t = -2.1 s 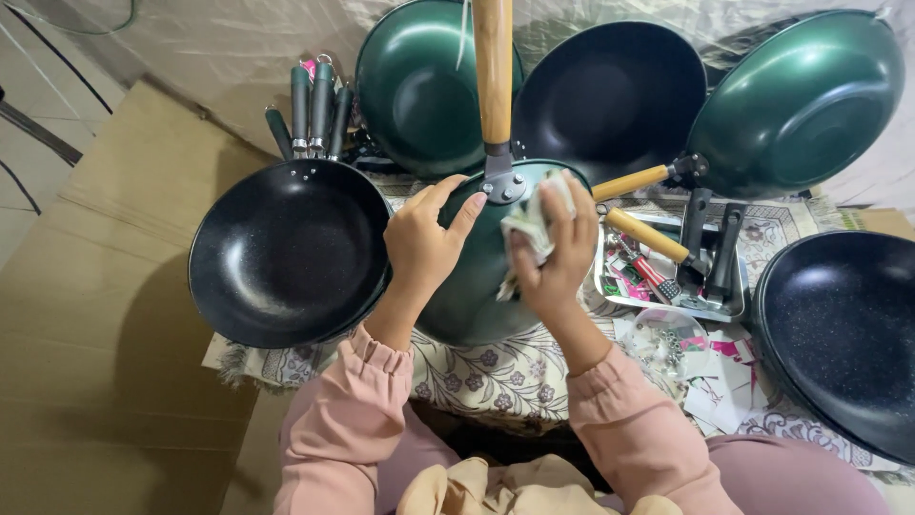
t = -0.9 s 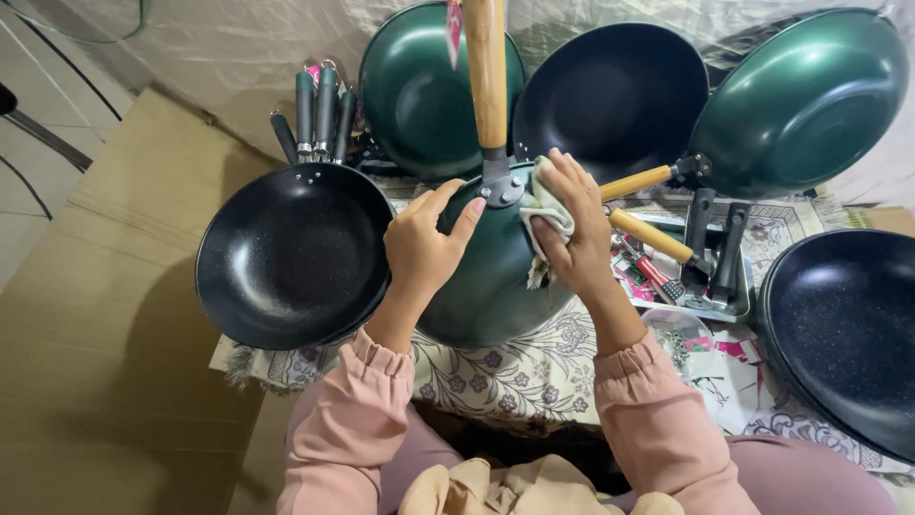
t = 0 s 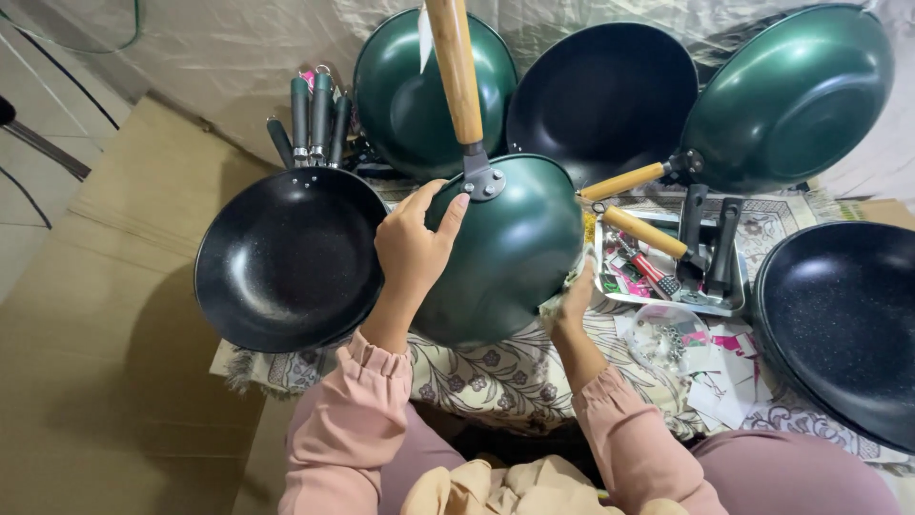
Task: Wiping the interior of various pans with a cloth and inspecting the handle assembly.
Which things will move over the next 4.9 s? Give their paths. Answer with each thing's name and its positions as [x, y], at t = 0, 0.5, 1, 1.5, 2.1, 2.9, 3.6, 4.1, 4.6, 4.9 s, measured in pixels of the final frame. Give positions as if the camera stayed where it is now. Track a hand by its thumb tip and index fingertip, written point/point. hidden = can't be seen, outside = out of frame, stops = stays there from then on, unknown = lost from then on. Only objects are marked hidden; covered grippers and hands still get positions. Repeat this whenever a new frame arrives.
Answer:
green wok with wooden handle and pink tag: [496, 250] [487, 264] [496, 251] [480, 263] [481, 268] [484, 250] [488, 247] [491, 254] [490, 255] [482, 257]
whitish wiping cloth: [568, 286] [544, 222] [463, 327] [499, 243] [495, 247] [507, 287] [505, 307] [570, 205] [552, 322] [534, 356]
left hand: [466, 197]/[446, 183] [483, 216]/[479, 191] [471, 207]/[471, 186] [466, 207]/[473, 189] [460, 202]/[484, 209] [467, 211]/[466, 192] [462, 200]/[458, 184] [466, 212]/[473, 217] [444, 201]/[452, 218] [433, 199]/[436, 218]
right hand: [586, 242]/[570, 244] [532, 226]/[557, 179] [464, 377]/[425, 345] [490, 257]/[499, 205] [486, 262]/[481, 223] [506, 315]/[495, 261] [479, 334]/[522, 277] [567, 207]/[573, 180] [542, 262]/[521, 265] [555, 298]/[542, 286]

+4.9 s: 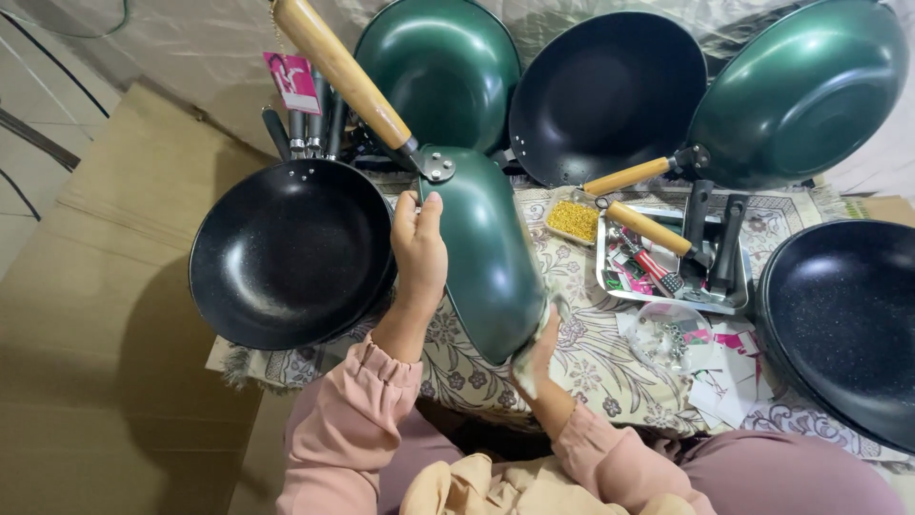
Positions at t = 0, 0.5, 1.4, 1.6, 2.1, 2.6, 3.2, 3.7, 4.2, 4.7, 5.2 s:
green wok with wooden handle and pink tag: [483, 252] [483, 238] [502, 253] [502, 250] [518, 260] [513, 277] [512, 258] [512, 259] [515, 261] [523, 254] [525, 247]
whitish wiping cloth: [535, 351] [508, 300] [553, 274] [558, 311] [576, 245] [552, 189] [565, 269] [576, 325] stops
left hand: [433, 192]/[436, 211] [443, 198]/[448, 216] [468, 204]/[474, 220] [469, 203]/[475, 218] [499, 224]/[500, 234] [504, 229]/[503, 243] [493, 214]/[496, 235] [492, 215]/[491, 238] [492, 223]/[461, 190] [523, 236]/[454, 176] [477, 205]/[456, 180]
right hand: [557, 292]/[543, 280] [499, 313]/[522, 261] [540, 232]/[541, 233] [527, 275]/[531, 262] [575, 202]/[564, 212] [542, 183]/[535, 147] [560, 241]/[557, 252] [582, 324]/[569, 299] [572, 301]/[557, 248] [541, 329]/[558, 249] [607, 275]/[596, 227]

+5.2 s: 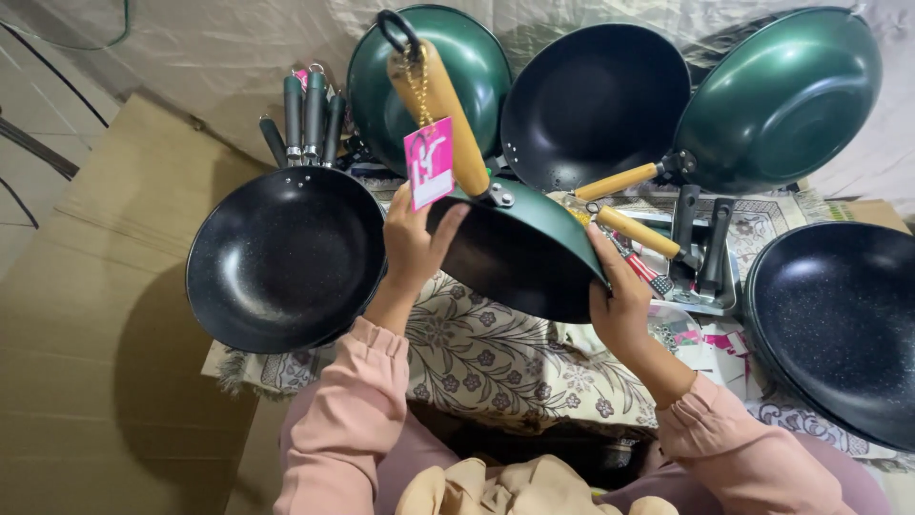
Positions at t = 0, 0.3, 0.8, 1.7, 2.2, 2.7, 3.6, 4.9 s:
green wok with wooden handle and pink tag: [518, 252] [512, 245] [517, 242] [379, 188] [286, 243] [284, 259] [290, 259] [296, 256]
left hand: [470, 211]/[449, 187] [432, 192]/[429, 185] [417, 199]/[420, 194] [240, 208]/[213, 200] [146, 261]/[134, 257] [158, 261]/[146, 257] [239, 256]/[174, 244] [617, 259]/[619, 247]
right hand: [599, 278]/[587, 231] [596, 275]/[601, 232] [596, 263]/[596, 273] [491, 202]/[494, 198] [381, 239]/[384, 231] [369, 258]/[378, 230] [353, 287]/[384, 237] [704, 251]/[702, 238]

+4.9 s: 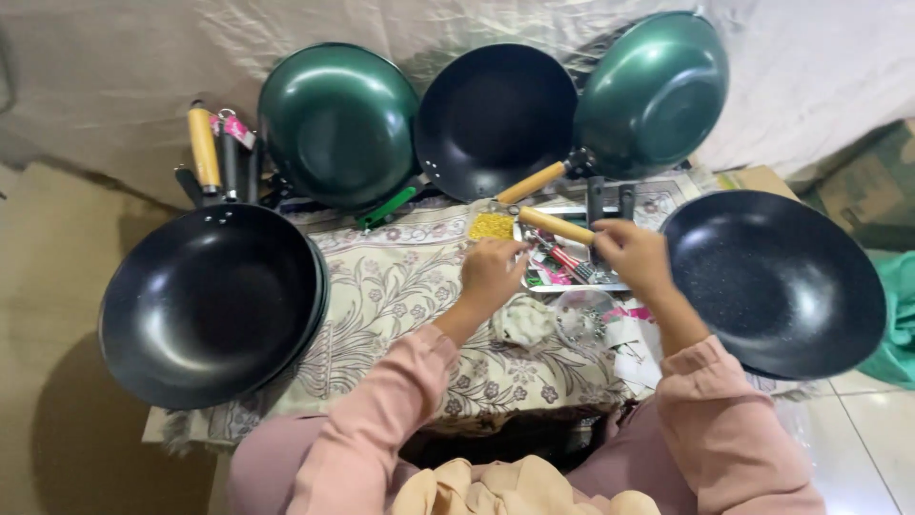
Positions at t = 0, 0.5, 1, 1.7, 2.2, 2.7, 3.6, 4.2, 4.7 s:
speckled handleless wok with green exterior: [772, 283] [786, 276] [792, 275] [756, 213] [718, 147] [476, 238] [446, 293] stops
left hand: [525, 259]/[525, 248] [686, 267]/[660, 278] [683, 269]/[674, 256] [706, 250]/[676, 212] [574, 206]/[568, 202] [388, 273]/[364, 239] [365, 302]/[351, 277] [401, 310]/[365, 271] [389, 300]/[371, 256]
right hand: [597, 240]/[594, 229] [856, 276]/[880, 274] [905, 319]/[903, 303] unknown

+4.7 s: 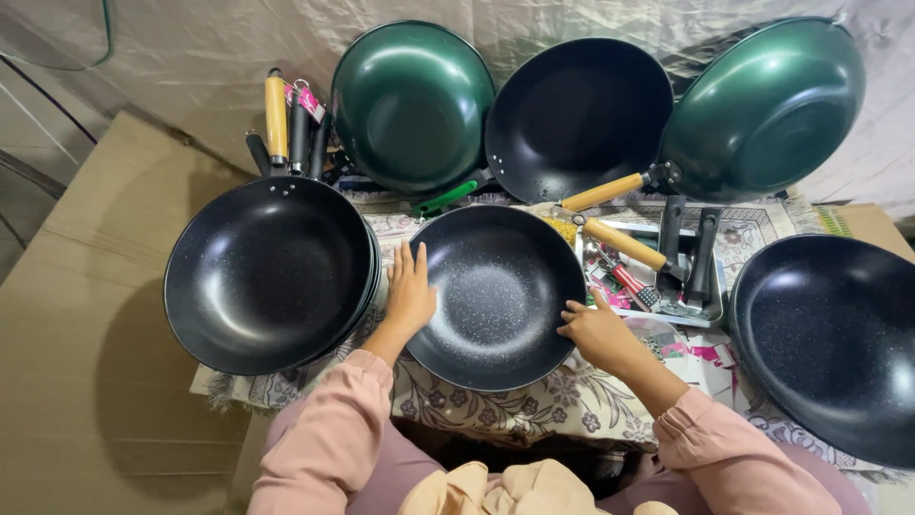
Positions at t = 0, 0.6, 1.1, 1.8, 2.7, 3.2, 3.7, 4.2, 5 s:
left hand: [432, 291]/[420, 244] [419, 290]/[424, 260] [415, 278]/[417, 266] [490, 417]/[465, 395] [525, 402]/[548, 370] [542, 396]/[557, 363] [556, 386]/[568, 353] [518, 393]/[539, 367] [662, 244]/[625, 240]
right hand: [578, 330]/[560, 332] [591, 301]/[573, 288] [567, 352]/[588, 361] [587, 299]/[590, 286] [583, 314]/[588, 278] [580, 316]/[583, 282] [569, 312]/[575, 280] [653, 285]/[652, 269] [670, 261]/[663, 235]

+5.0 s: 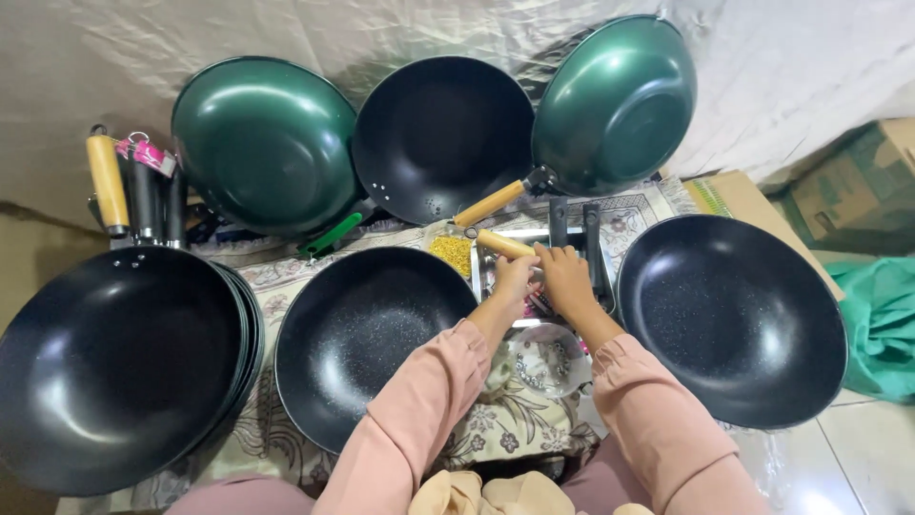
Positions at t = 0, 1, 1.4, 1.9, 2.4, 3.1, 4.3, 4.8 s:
speckled handleless wok with green exterior: [375, 348] [375, 348] [375, 348] [375, 348] [375, 348] [382, 358] [399, 399] [396, 415]
wooden pan handle with metal bracket: [510, 248] [508, 231] [461, 275] [453, 290] [480, 296] [517, 273] [573, 286] [543, 321]
left hand: [538, 257]/[510, 256] [506, 288]/[493, 251] [465, 366]/[464, 351] [441, 380]/[439, 366] [441, 379]/[434, 370] [470, 416]/[461, 377] [344, 395]/[342, 399] [338, 400]/[343, 411]
right hand: [547, 273]/[537, 249] [522, 273]/[519, 248] [466, 321]/[457, 298] [438, 349]/[433, 307] [438, 366]/[440, 332] [465, 332]/[478, 308] [464, 357]/[468, 329] [433, 384]/[435, 371]

